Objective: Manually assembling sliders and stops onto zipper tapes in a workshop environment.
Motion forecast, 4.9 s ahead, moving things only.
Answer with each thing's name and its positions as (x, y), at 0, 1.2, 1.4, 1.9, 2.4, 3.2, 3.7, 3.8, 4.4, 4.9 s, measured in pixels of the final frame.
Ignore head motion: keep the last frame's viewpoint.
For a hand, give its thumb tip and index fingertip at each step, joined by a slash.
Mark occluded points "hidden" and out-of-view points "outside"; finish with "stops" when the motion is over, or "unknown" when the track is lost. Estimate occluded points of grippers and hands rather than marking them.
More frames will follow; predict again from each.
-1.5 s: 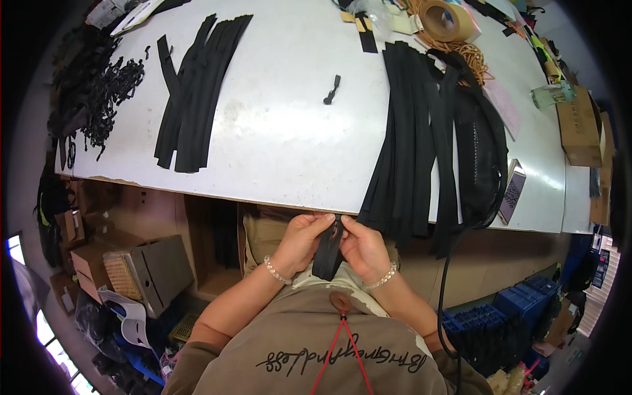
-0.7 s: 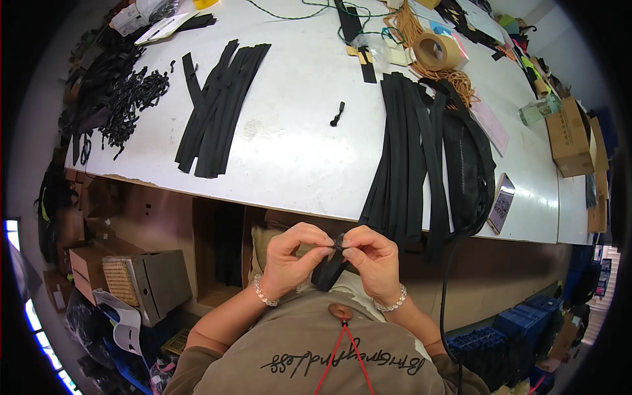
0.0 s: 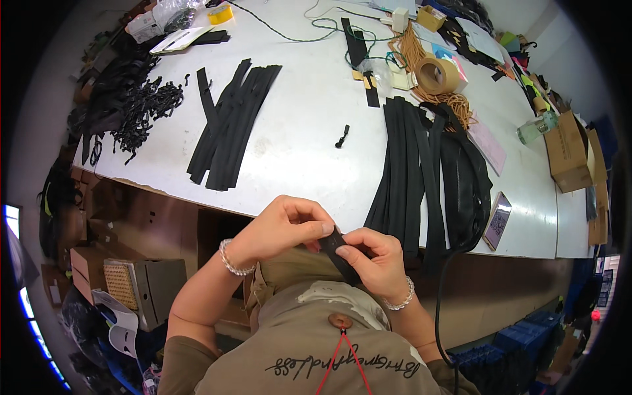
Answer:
black zipper tape: (339, 255) (337, 266) (335, 267) (332, 261) (329, 268) (330, 266) (330, 267) (333, 258) (334, 268) (336, 264)
zipper slider with black pull: hidden hidden hidden hidden hidden hidden (333, 249) (335, 254) (335, 264) (338, 256)
left hand: (329, 224)/(333, 229) (331, 236)/(332, 241) (329, 236)/(331, 243) (328, 224)/(325, 236) (329, 227)/(327, 240) (324, 238)/(325, 241) (326, 257)/(327, 246) (328, 261)/(330, 251) (325, 271)/(324, 269) (333, 258)/(333, 255)
right hand: (342, 251)/(344, 244) (339, 248)/(332, 229) (330, 251)/(326, 240) (326, 243)/(320, 243) (330, 257)/(327, 253) (337, 244)/(333, 239) (343, 256)/(344, 250) (344, 260)/(344, 255) (344, 273)/(343, 266) (341, 260)/(341, 259)

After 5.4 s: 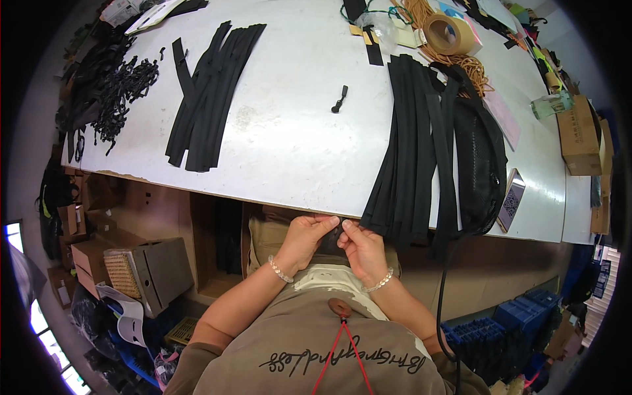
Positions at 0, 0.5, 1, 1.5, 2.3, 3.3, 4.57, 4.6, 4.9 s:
black zipper tape: (333, 238) (333, 239) (333, 241) (333, 240) (331, 242) (335, 259) (329, 263) (328, 264) (329, 280)
left hand: (335, 219)/(338, 220) (337, 221)/(338, 220) (336, 226)/(337, 223) (336, 222)/(336, 222) (335, 222)/(336, 221) (330, 260)/(328, 254) (319, 219)/(320, 233) (319, 220)/(320, 234) (324, 239)/(324, 253)
right hand: (348, 224)/(348, 221) (346, 224)/(345, 225) (349, 226)/(346, 225) (347, 225)/(345, 227) (348, 225)/(347, 224) (345, 256)/(347, 251) (324, 248)/(319, 249) (324, 249)/(319, 250) (330, 268)/(325, 268)

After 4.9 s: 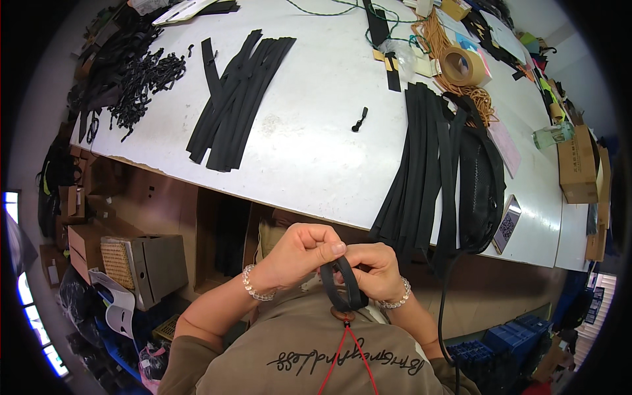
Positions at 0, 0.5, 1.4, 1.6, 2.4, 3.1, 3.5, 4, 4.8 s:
black zipper tape: (342, 282) (342, 259) (358, 256) (357, 257) (332, 250) (332, 272) (345, 230) (359, 238) (347, 241)
zipper slider with black pull: hidden hidden hidden (359, 243) hidden hidden hidden hidden (355, 225)
left hand: (341, 244)/(338, 258) (337, 226)/(337, 236) (346, 249)/(348, 231) (348, 251)/(351, 239) (337, 232)/(338, 230) (335, 239)/(329, 249) (352, 187)/(348, 203) (360, 198)/(365, 211) (349, 216)/(355, 208)
right hand: (342, 272)/(338, 272) (340, 248)/(336, 251) (363, 246)/(366, 235) (363, 248)/(368, 243) (347, 246)/(335, 232) (334, 255)/(323, 263) (347, 217)/(335, 219) (367, 220)/(351, 220) (373, 224)/(369, 213)

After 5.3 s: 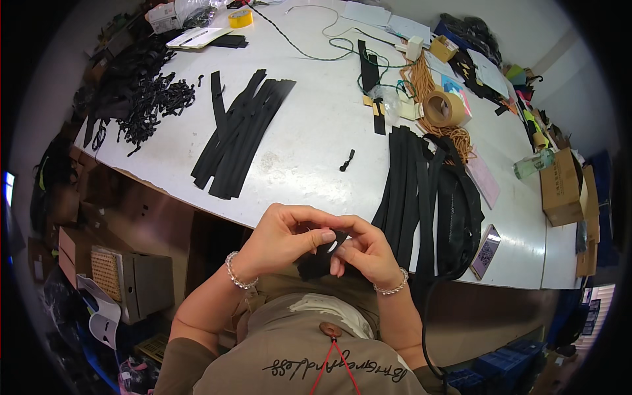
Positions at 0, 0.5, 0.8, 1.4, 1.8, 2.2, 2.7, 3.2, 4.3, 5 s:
black zipper tape: (319, 261) (325, 261) (336, 264) (329, 284) (330, 276) (330, 274) (331, 276) (333, 275) (331, 276) (329, 279)
zipper slider with black pull: (334, 246) (335, 244) (337, 261) (331, 278) (334, 263) stops
left hand: (331, 235)/(340, 222) (323, 249)/(330, 240) (320, 269)/(327, 263) (327, 279)/(326, 278) (328, 263)/(328, 264) (331, 262)/(332, 262) (331, 263)/(332, 263) (334, 264)/(336, 264) (333, 264)/(336, 265) (329, 271)/(329, 267)
right hand: (340, 251)/(331, 228) (347, 252)/(342, 243) (353, 264)/(348, 255) (337, 283)/(338, 281) (340, 267)/(339, 268) (340, 265)/(341, 267) (342, 266)/(340, 268) (346, 267)/(347, 268) (345, 267)/(345, 269) (343, 274)/(341, 269)

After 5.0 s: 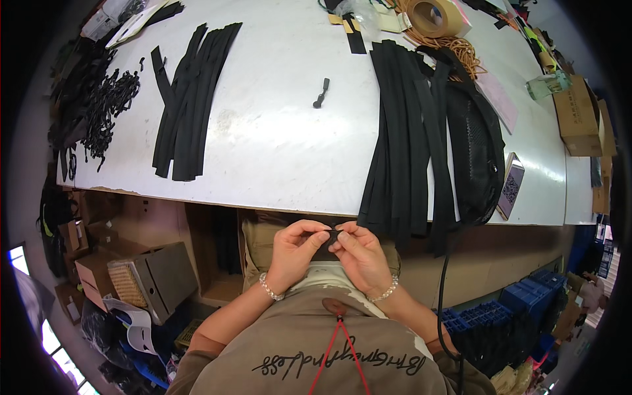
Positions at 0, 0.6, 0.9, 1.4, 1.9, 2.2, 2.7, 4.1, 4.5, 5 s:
black zipper tape: (329, 245) (331, 241) (331, 254) (331, 251) (329, 238) (323, 248) (341, 238) (337, 214) (332, 252) (332, 264)
zipper slider with black pull: (338, 225) (337, 224) (333, 245) (334, 240) (337, 223) hidden hidden hidden hidden hidden
left hand: (326, 235)/(326, 230) (330, 223)/(333, 222) (325, 249)/(325, 246) (329, 246)/(328, 243) (330, 219)/(333, 219) (322, 238)/(328, 234) (332, 230)/(336, 221) (326, 171)/(322, 189) (319, 208)/(320, 222) (306, 229)/(308, 238)
right hand: (344, 235)/(342, 230) (347, 225)/(345, 223) (344, 248)/(344, 241) (346, 247)/(346, 242) (346, 220)/(345, 220) (338, 233)/(338, 235) (358, 217)/(352, 203) (330, 196)/(326, 202) (330, 236)/(325, 237) (319, 252)/(315, 257)

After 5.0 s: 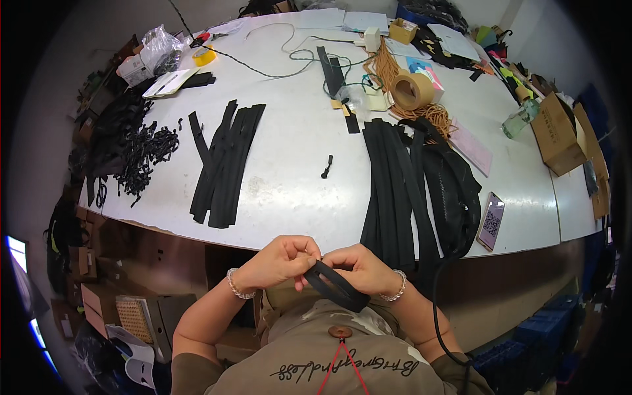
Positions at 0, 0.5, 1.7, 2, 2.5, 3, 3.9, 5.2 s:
black zipper tape: (335, 285) (336, 274) (336, 293) (332, 283) (336, 276) (336, 272) (337, 277) (329, 286)
left hand: (316, 260)/(318, 267) (314, 245)/(318, 250) (310, 263)/(316, 264) (308, 254)/(311, 256) (312, 255)/(316, 248) (312, 242)/(322, 238) (321, 256)/(323, 251) (318, 255)/(321, 264)
right hand: (325, 275)/(322, 281) (325, 257)/(323, 267) (316, 273)/(318, 281) (316, 267)/(314, 273) (326, 252)/(323, 254) (330, 252)/(330, 246) (337, 251)/(341, 253) (322, 270)/(319, 274)

